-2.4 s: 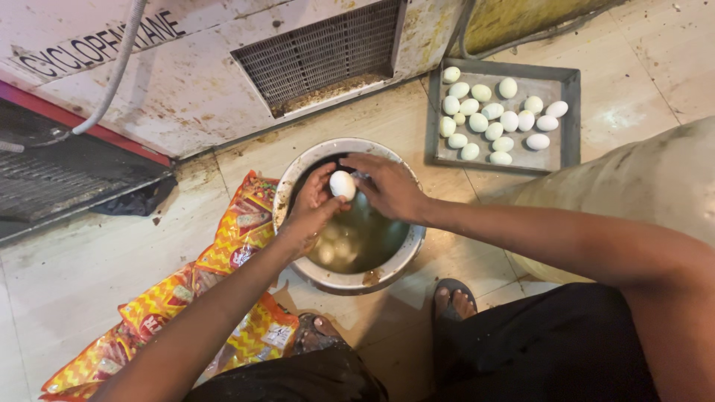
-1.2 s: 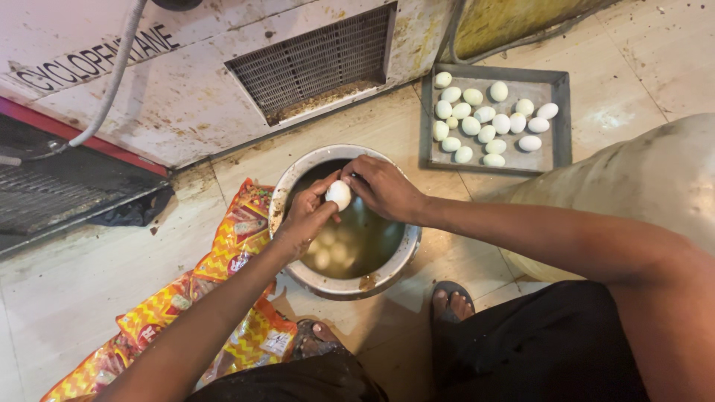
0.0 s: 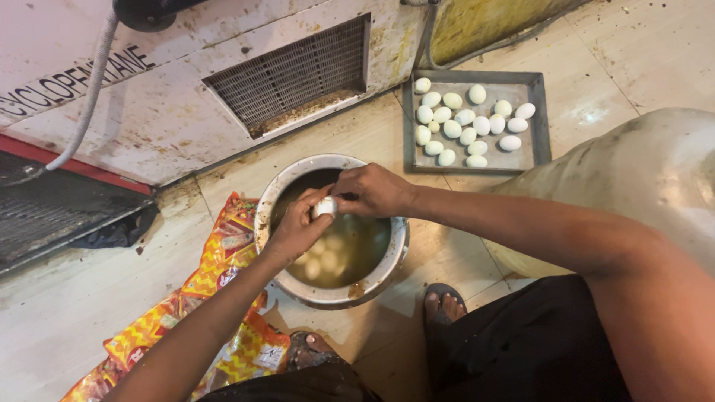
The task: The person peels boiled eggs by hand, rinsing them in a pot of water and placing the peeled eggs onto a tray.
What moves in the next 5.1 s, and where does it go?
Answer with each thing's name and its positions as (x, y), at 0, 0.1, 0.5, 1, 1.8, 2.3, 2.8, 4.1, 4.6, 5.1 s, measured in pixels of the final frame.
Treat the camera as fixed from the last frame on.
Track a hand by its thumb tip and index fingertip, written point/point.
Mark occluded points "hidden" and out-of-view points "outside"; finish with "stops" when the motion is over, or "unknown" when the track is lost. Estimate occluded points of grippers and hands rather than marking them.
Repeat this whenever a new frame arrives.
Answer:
white boiled egg: (324, 208) (324, 206) (323, 200) (325, 203) (320, 202) (323, 203) (313, 206) (325, 194) (317, 198) (308, 202)
left hand: (331, 216)/(334, 187) (329, 215)/(335, 186) (328, 206)/(328, 181) (322, 208)/(331, 182) (315, 189)/(316, 186) (315, 195)/(320, 185) (305, 199)/(310, 189) (317, 185)/(316, 181) unknown
right hand: (338, 207)/(337, 197) (337, 198)/(336, 191) (335, 196)/(331, 189) (340, 193)/(343, 192) (331, 202)/(325, 186) (343, 192)/(338, 188) (327, 205)/(324, 193) (329, 216)/(330, 188) unknown

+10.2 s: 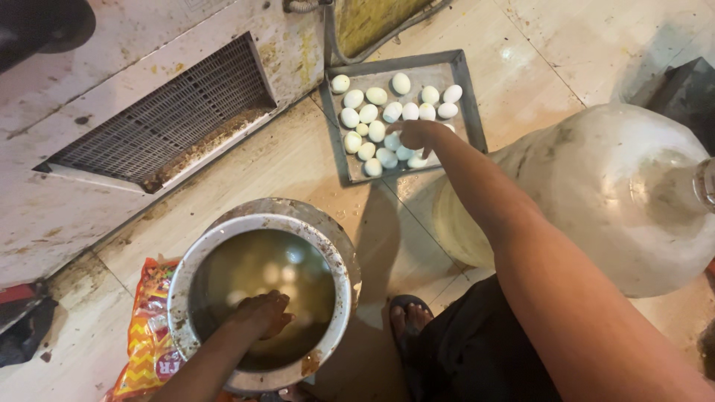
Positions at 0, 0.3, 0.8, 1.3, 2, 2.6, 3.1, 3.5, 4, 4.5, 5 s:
white boiled egg: (369, 113) (369, 113) (369, 113) (369, 113) (369, 113) (369, 113) (369, 113) (369, 113) (369, 113) (369, 113) (405, 143)
right hand: (406, 148)/(390, 144) (398, 152)/(378, 149) (400, 153)/(379, 162) (393, 123)/(387, 112) (363, 131)/(365, 116) (353, 151)/(347, 134) (377, 120)/(370, 112) (426, 117)/(415, 101) (431, 112)/(432, 104) (381, 117)/(365, 105) (417, 134)/(409, 131)

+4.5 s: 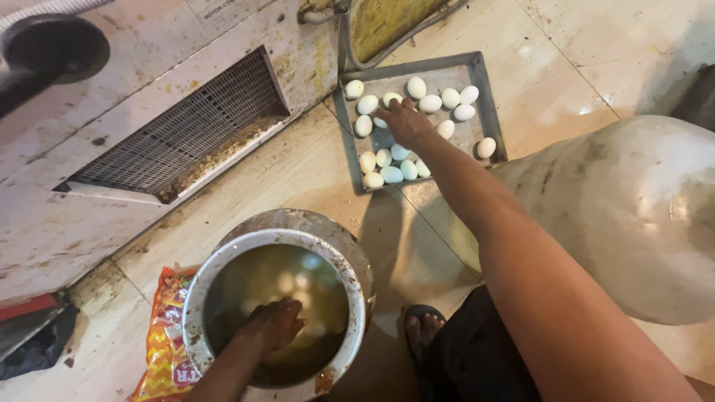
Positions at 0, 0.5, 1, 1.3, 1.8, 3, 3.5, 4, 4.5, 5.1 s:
white boiled egg: hidden hidden hidden hidden hidden hidden (321, 363) (296, 374) (253, 309) (247, 323)
white boiled egg: (381, 121) (418, 150) (411, 160) (407, 167) stops
left hand: (303, 322)/(296, 312) (301, 323)/(295, 310) (295, 323)/(289, 308) (264, 319)/(262, 313) (251, 321)/(252, 312) (263, 307)/(265, 292) (231, 333)/(236, 321) (245, 327)/(243, 315) (250, 320)/(260, 295) (250, 323)/(258, 292)
right hand: (393, 126)/(377, 113) (430, 141)/(422, 138) (353, 95)/(352, 91) (282, 312)/(288, 303) (289, 309)/(278, 280) (314, 335)/(281, 305) (301, 360)/(287, 345) (285, 374)/(275, 372) (253, 305)/(246, 295) (254, 316)/(240, 307)

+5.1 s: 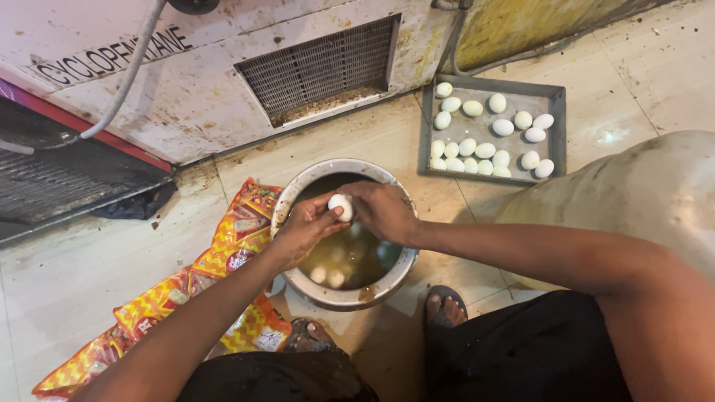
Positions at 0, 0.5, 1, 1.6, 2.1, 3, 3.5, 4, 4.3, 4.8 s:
left hand: (341, 209)/(348, 195) (336, 206)/(336, 193) (329, 198)/(334, 192) (328, 197)/(333, 197) (323, 192)/(335, 193) (325, 198)/(331, 194) (333, 198)/(344, 195) (319, 192)/(333, 194) (326, 191)/(341, 205) (324, 183)/(345, 217)
right hand: (352, 198)/(343, 189) (351, 219)/(339, 193) (350, 210)/(354, 204) (351, 214)/(340, 202) (367, 226)/(355, 213) (353, 223)/(338, 198) (352, 211)/(346, 200) (358, 211)/(353, 202) (347, 214)/(343, 206) (350, 210)/(346, 205)

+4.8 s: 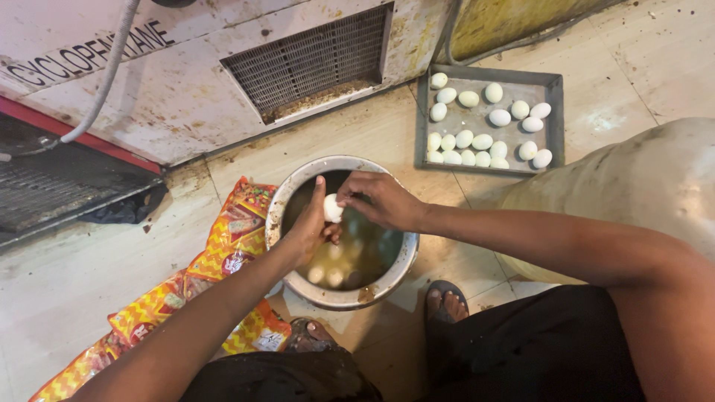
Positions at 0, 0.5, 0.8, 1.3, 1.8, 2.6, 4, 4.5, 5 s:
white boiled egg: (333, 208) (335, 204) (331, 203) hidden hidden hidden (480, 112) stops
left hand: (318, 178)/(341, 212) (327, 179)/(345, 206) (322, 180)/(345, 204) (334, 208)/(326, 196) (342, 207)/(340, 203) (343, 272)/(351, 259) (311, 216)/(312, 200) (332, 198)/(334, 188) (340, 191)/(336, 181)
right hand: (346, 205)/(341, 200) (346, 203)/(340, 197) (342, 212)/(336, 202) (361, 217)/(360, 212) (361, 225)/(361, 217) (428, 93)/(444, 103) (354, 278)/(355, 271) (346, 279)/(343, 272) (350, 275)/(340, 273)

